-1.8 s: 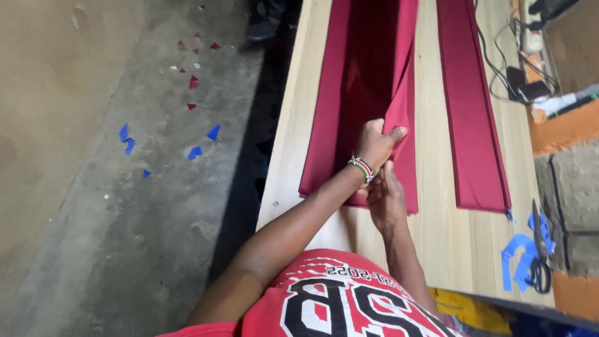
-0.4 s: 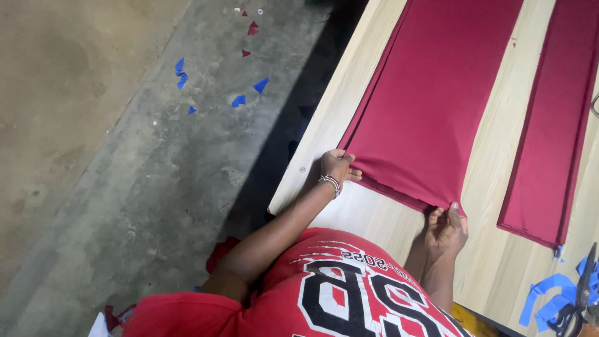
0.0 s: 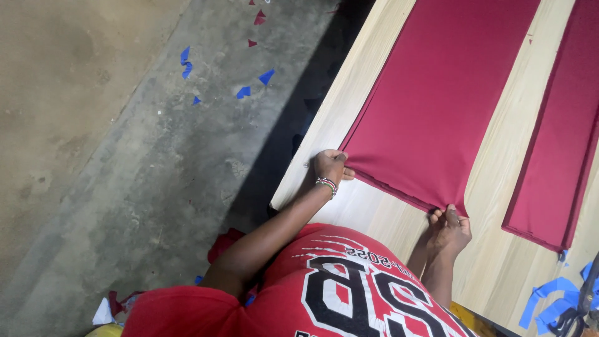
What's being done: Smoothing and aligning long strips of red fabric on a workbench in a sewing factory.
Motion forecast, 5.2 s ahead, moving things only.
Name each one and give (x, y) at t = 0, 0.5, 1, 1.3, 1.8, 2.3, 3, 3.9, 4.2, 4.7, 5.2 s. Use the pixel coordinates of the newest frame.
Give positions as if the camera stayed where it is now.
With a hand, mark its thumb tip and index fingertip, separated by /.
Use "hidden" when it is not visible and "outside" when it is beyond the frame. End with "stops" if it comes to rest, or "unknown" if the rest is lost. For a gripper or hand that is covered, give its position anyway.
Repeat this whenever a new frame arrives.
red fabric strip: (438, 98) (439, 99) (455, 101) (487, 84) (487, 84) (487, 84) (487, 84) hidden hidden hidden hidden
red fabric strip: (564, 122) (564, 122) (564, 122) (564, 122) (598, 121) outside (561, 47) (460, 93) (459, 93) (457, 95) (449, 99)
left hand: (344, 153)/(343, 154) (344, 152)/(339, 157) (343, 154)/(341, 165) (342, 155)/(337, 164) (337, 156)/(334, 163) (370, 144)/(365, 150) (485, 130)/(475, 125) (359, 147)/(351, 144) (349, 152)/(345, 152) (341, 154)/(337, 154) (341, 155)/(337, 156)
right hand: (451, 204)/(452, 212) (444, 204)/(444, 214) (452, 214)/(457, 218) (528, 226)/(522, 227) (526, 213)/(531, 226) (495, 192)/(494, 190) (476, 146)/(444, 124) (456, 193)/(459, 199) (456, 200)/(455, 205) (453, 209)/(453, 210) (452, 209)/(454, 212)

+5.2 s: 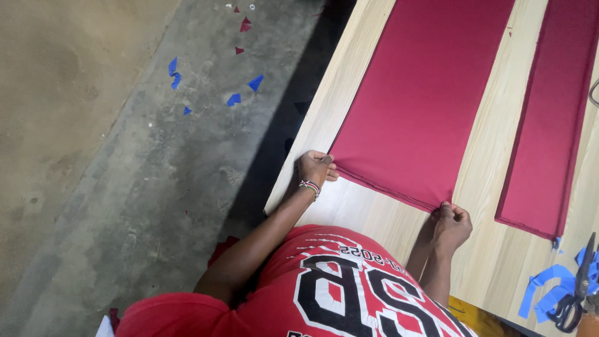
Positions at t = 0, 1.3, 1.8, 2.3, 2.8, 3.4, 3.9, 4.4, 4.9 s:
red fabric strip: (424, 98) (447, 91) (447, 91) (447, 91) (447, 91) hidden hidden hidden hidden
red fabric strip: (551, 117) (556, 133) (572, 121) (497, 79) (471, 65) (427, 96) (424, 98) (421, 102) (420, 103)
left hand: (332, 156)/(328, 157) (322, 153)/(320, 158) (321, 150)/(322, 155) (459, 149)/(446, 152) (471, 114)/(459, 116) (347, 155)/(338, 152) (335, 154)/(331, 152) (331, 158)/(330, 158) (331, 156)/(328, 158)
right hand: (444, 203)/(447, 206) (515, 208)/(521, 219) (533, 200)/(534, 205) (440, 184)/(437, 183) (471, 130)/(459, 129) (450, 191)/(449, 194) (446, 195)/(447, 199) (444, 198)/(448, 202) (444, 199)/(449, 204)

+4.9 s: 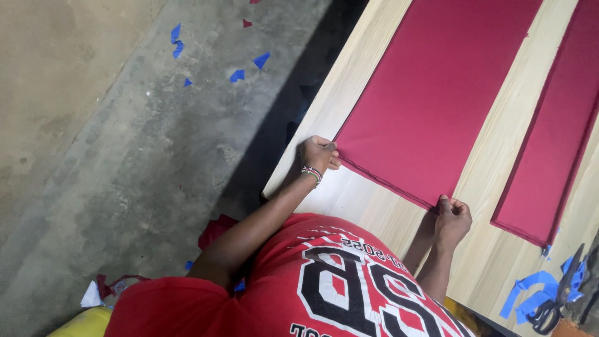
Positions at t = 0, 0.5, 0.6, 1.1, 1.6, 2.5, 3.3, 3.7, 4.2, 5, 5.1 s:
red fabric strip: (557, 122) (557, 122) (566, 106) (575, 87) (532, 108) (541, 45) (532, 50) (549, 23) (547, 30) (490, 86) (485, 84)
left hand: (335, 143)/(332, 145) (333, 144)/(331, 144) (333, 144)/(332, 144) (331, 145)/(333, 144) (323, 153)/(326, 153) (321, 140)/(325, 140) (470, 89)/(462, 98) (503, 54)/(499, 49) (446, 43)/(451, 61) (401, 120)/(406, 107) (394, 127)/(392, 121)
right hand: (443, 197)/(447, 202) (515, 214)/(517, 214) (520, 218)/(515, 223) (509, 208)/(520, 221) (532, 206)/(538, 205) (557, 117)/(555, 116) (505, 168)/(502, 175) (480, 134)/(430, 108) (538, 85)/(523, 82) (521, 204)/(520, 197) (519, 206)/(516, 198)

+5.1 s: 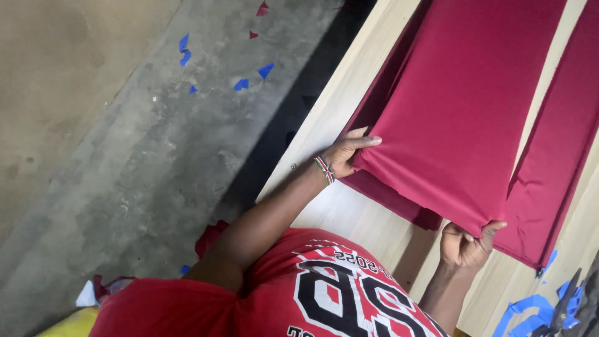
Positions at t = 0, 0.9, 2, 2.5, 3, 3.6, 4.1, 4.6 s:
red fabric strip: (465, 103) (427, 106) (426, 107) (428, 108) (417, 124) stops
red fabric strip: (559, 140) (559, 140) (559, 140) (559, 140) (547, 161) (561, 149) (492, 86) (471, 57)
left hand: (380, 141)/(378, 135) (350, 162)/(347, 163) (331, 159)/(327, 161) (330, 159)/(328, 161) (323, 157)/(321, 158) (322, 153)/(324, 155) (467, 153)/(449, 151) (448, 122)/(436, 125)
right hand: (503, 224)/(500, 216) (462, 228)/(461, 231) (439, 223)/(442, 227) (447, 223)/(447, 228) (502, 231)/(506, 234) (529, 221)/(522, 230) (432, 171)/(425, 180) (481, 152)/(473, 146)

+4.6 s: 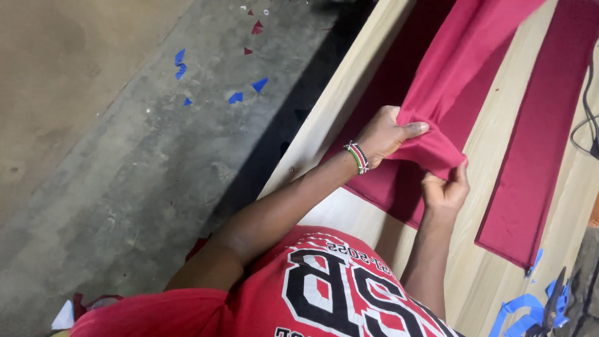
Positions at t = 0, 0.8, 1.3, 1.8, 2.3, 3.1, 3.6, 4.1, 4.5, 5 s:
red fabric strip: (451, 70) (407, 109) (399, 108) (395, 110) (396, 114) (420, 113) (420, 113) (420, 113) (420, 113) hidden
red fabric strip: (541, 131) (541, 131) (541, 131) (541, 131) (541, 131) (530, 152) (503, 131) (482, 95) (450, 86) (427, 115)
left hand: (434, 127)/(424, 130) (337, 163)/(332, 161) (326, 164)/(327, 165) (326, 163)/(324, 166) (326, 163)/(322, 164) (313, 158)/(315, 161) (368, 155)/(369, 155) (441, 145)/(432, 147) (378, 118)/(374, 120) (343, 160)/(338, 160)
right hand: (465, 157)/(458, 152) (438, 220)/(438, 223) (432, 223)/(434, 225) (433, 223)/(434, 226) (433, 223)/(434, 229) (488, 224)/(490, 233) (465, 200)/(462, 201) (462, 155)/(414, 143) (479, 157)/(470, 146) (440, 213)/(443, 218)

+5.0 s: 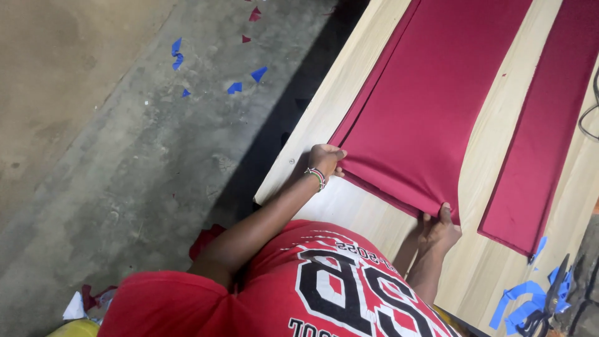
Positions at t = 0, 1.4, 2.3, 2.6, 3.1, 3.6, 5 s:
red fabric strip: (435, 103) (417, 102) (477, 107) (477, 107) (477, 107) (477, 107) hidden
red fabric strip: (549, 126) (549, 126) (546, 147) (549, 149) (515, 114) (499, 91) (424, 121)
left hand: (346, 151)/(341, 151) (327, 154)/(327, 156) (320, 156)/(318, 156) (318, 156)/(318, 157) (391, 158)/(386, 158) (464, 145)/(449, 151) (333, 152)/(332, 153)
right hand: (445, 204)/(448, 209) (433, 210)/(436, 214) (495, 222)/(495, 227) (494, 216)/(499, 224) (438, 179)/(434, 182) (452, 147)/(425, 135) (433, 210)/(435, 213)

